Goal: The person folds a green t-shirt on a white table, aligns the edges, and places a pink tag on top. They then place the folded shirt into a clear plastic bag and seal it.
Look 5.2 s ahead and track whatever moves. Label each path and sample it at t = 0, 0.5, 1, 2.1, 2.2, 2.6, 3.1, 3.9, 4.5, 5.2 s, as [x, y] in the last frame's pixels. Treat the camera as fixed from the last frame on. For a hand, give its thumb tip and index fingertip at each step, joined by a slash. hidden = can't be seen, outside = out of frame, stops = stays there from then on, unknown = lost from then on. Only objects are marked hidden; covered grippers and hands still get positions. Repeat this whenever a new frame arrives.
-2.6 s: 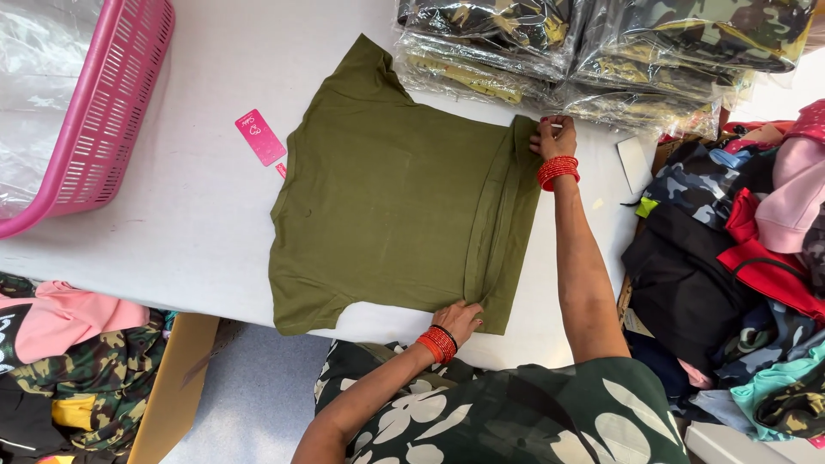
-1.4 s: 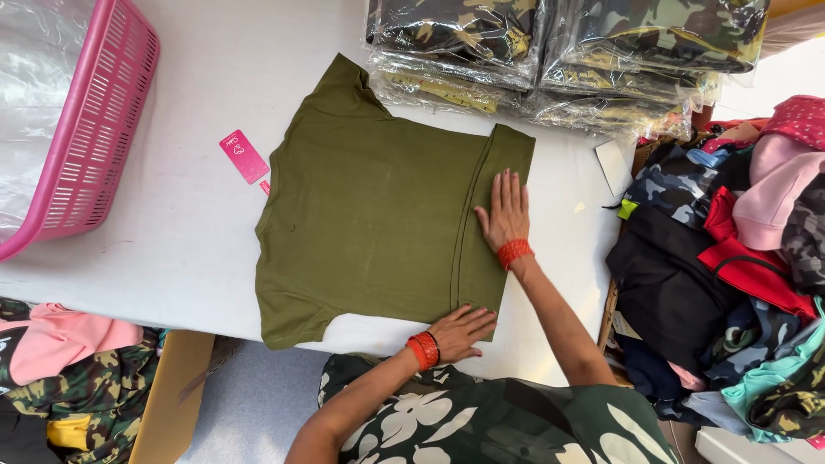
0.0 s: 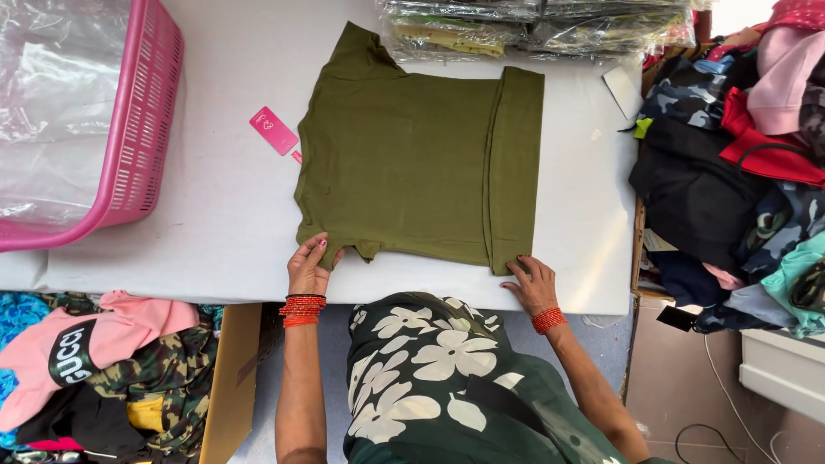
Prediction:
olive green t-shirt: [415, 165] [416, 164] [416, 168] [419, 152] [420, 148] [417, 147] [421, 148] [416, 146] [416, 145] [423, 144]
left hand: [324, 244]/[325, 237] [316, 251]/[321, 240] [313, 288]/[322, 261] [317, 190]/[318, 193] [316, 179]/[319, 177] [305, 179]/[302, 173] [310, 211]/[302, 212] [302, 206]/[299, 205] [300, 212]/[298, 212] [319, 190]/[313, 162]
right hand: [504, 283]/[510, 262] [509, 276]/[507, 261] [521, 277]/[511, 262] [523, 238]/[522, 231] [525, 225]/[524, 221] [524, 210]/[538, 190] [527, 204]/[537, 190] [520, 211]/[540, 203] [524, 193]/[530, 192] [518, 191]/[537, 188]

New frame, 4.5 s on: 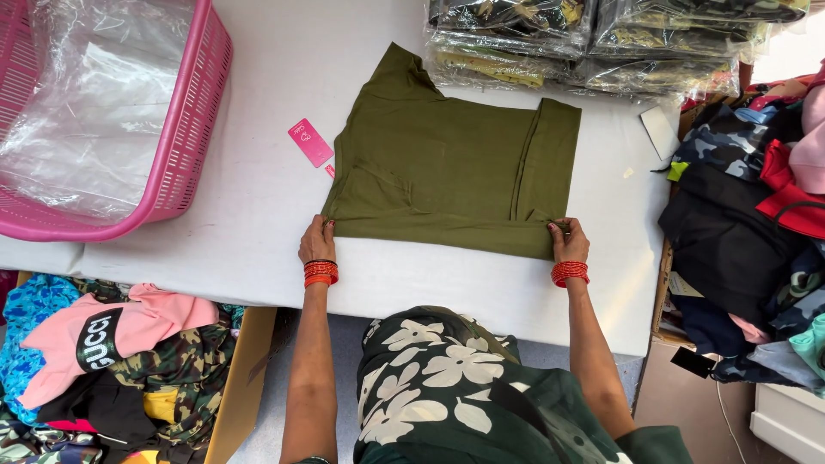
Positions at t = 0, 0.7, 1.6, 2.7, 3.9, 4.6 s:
left hand: [328, 224]/[327, 223] [349, 204]/[347, 177] [384, 202]/[367, 172] [330, 221]/[320, 220] [369, 167]/[382, 141] [343, 210]/[353, 206]
right hand: [552, 224]/[559, 223] [547, 222]/[566, 221] [515, 242]/[535, 213] [515, 261]/[521, 235] [514, 255]/[523, 228] [515, 254]/[525, 228]

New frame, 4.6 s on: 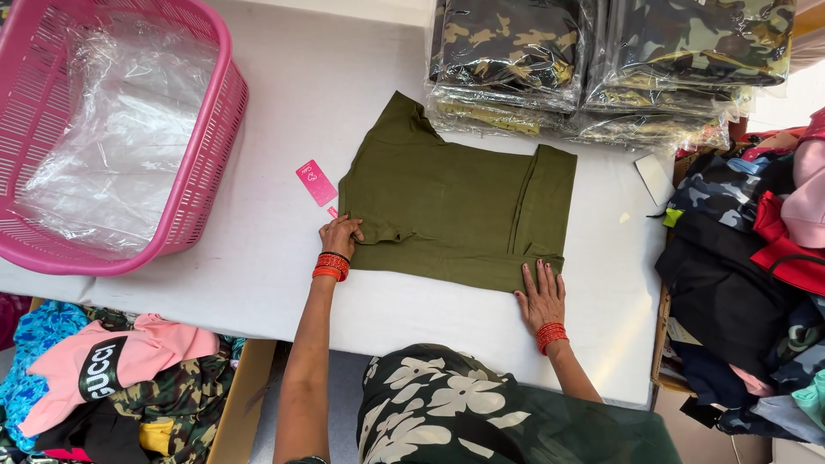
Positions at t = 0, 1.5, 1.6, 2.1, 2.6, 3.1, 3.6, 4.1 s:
olive green t-shirt: [451, 209] [458, 204] [458, 204] [450, 217] [455, 210] [458, 225] stops
left hand: [348, 241]/[357, 239] [393, 152]/[388, 128] [395, 131]/[388, 102] [408, 114]/[409, 111] [389, 148]/[396, 135] [365, 210]/[376, 197] [369, 230]/[375, 220] [364, 199]/[360, 177]
right hand: [516, 289]/[525, 263] [561, 187]/[568, 160] [563, 167]/[579, 137] [556, 180]/[569, 158] [565, 171]/[567, 161] [569, 240]/[562, 228] [562, 250]/[558, 237] [517, 247]/[532, 218]

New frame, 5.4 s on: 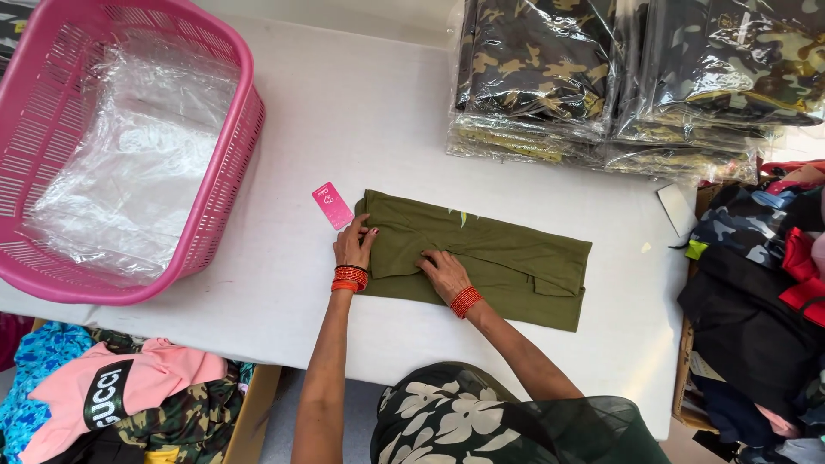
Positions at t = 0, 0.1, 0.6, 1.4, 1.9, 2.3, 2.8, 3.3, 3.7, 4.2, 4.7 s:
olive green t-shirt: [469, 260] [468, 262] [471, 263] [466, 265] [466, 263] [466, 263] [472, 258] [528, 287] [549, 294] [486, 274] [480, 280]
left hand: [373, 232]/[370, 219] [374, 235]/[373, 223] [362, 259]/[378, 224] [399, 242]/[398, 219] [415, 259]/[406, 224] [450, 285]/[438, 252] [481, 283]/[460, 250] [559, 301]/[538, 268] [537, 286]/[544, 273] [428, 324]/[454, 322] [386, 334]/[412, 334]
right hand: [427, 270]/[418, 261] [426, 271]/[420, 264] [434, 232]/[435, 233] [420, 247]/[425, 224] [432, 295]/[428, 264] [579, 284]/[605, 287] [572, 272]/[587, 272] [642, 310]/[649, 301] [658, 310]/[660, 297] [474, 267]/[493, 256] [449, 266]/[467, 257]

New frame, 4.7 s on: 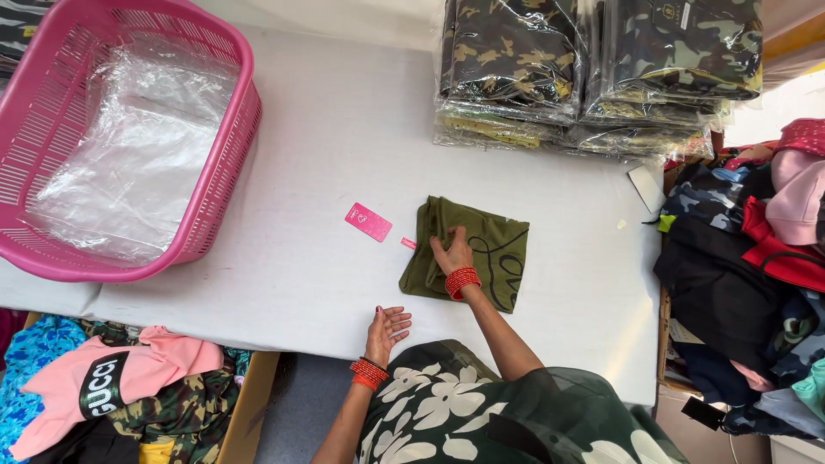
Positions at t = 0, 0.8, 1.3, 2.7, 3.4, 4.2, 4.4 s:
olive green t-shirt: [465, 254] [468, 252] [468, 251] [470, 251] [476, 238] [484, 252] [487, 251]
left hand: [377, 307]/[402, 309] [430, 222]/[419, 215] [429, 216]/[424, 204] [430, 234]/[414, 206] [439, 208]/[435, 194] [432, 290]/[442, 271] [476, 298]/[480, 271]
right hand: [434, 239]/[451, 231] [486, 279]/[502, 251] [483, 268]/[500, 240] [517, 262]/[543, 244] [522, 223]/[531, 218] [537, 295]/[524, 278] [494, 284]/[502, 258]

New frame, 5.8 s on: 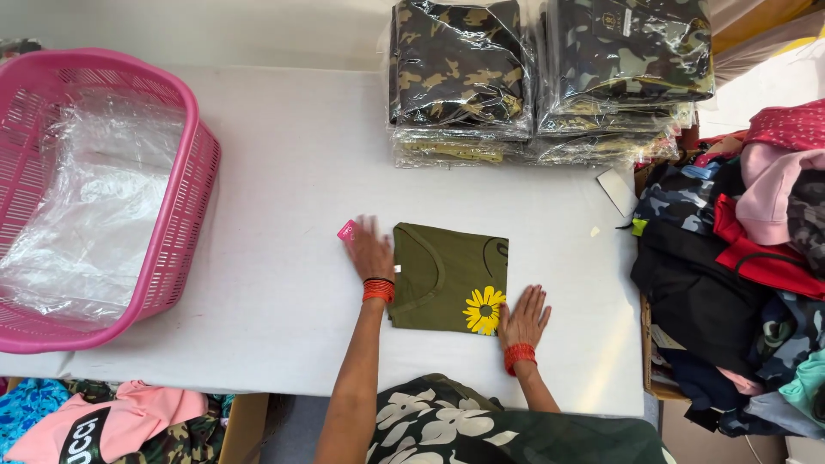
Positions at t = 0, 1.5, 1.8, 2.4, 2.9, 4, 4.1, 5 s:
pink tag: [351, 233] [461, 295] [455, 291] [451, 259] stops
clear plastic bag: hidden hidden hidden hidden hidden [99, 216] [93, 213] [356, 264]
left hand: [395, 234]/[377, 215] [447, 319]/[459, 301] [420, 310]/[423, 293] [447, 284]/[442, 256] [443, 279]/[444, 254] [144, 264]/[136, 263] [151, 258]/[133, 273] [330, 317]/[339, 308]
right hand: [503, 299]/[533, 282] [510, 315]/[524, 297] [460, 293]/[465, 262] [452, 275]/[463, 244] [495, 305]/[519, 283] [486, 337]/[506, 315] [484, 338]/[505, 315] [485, 308]/[496, 290]

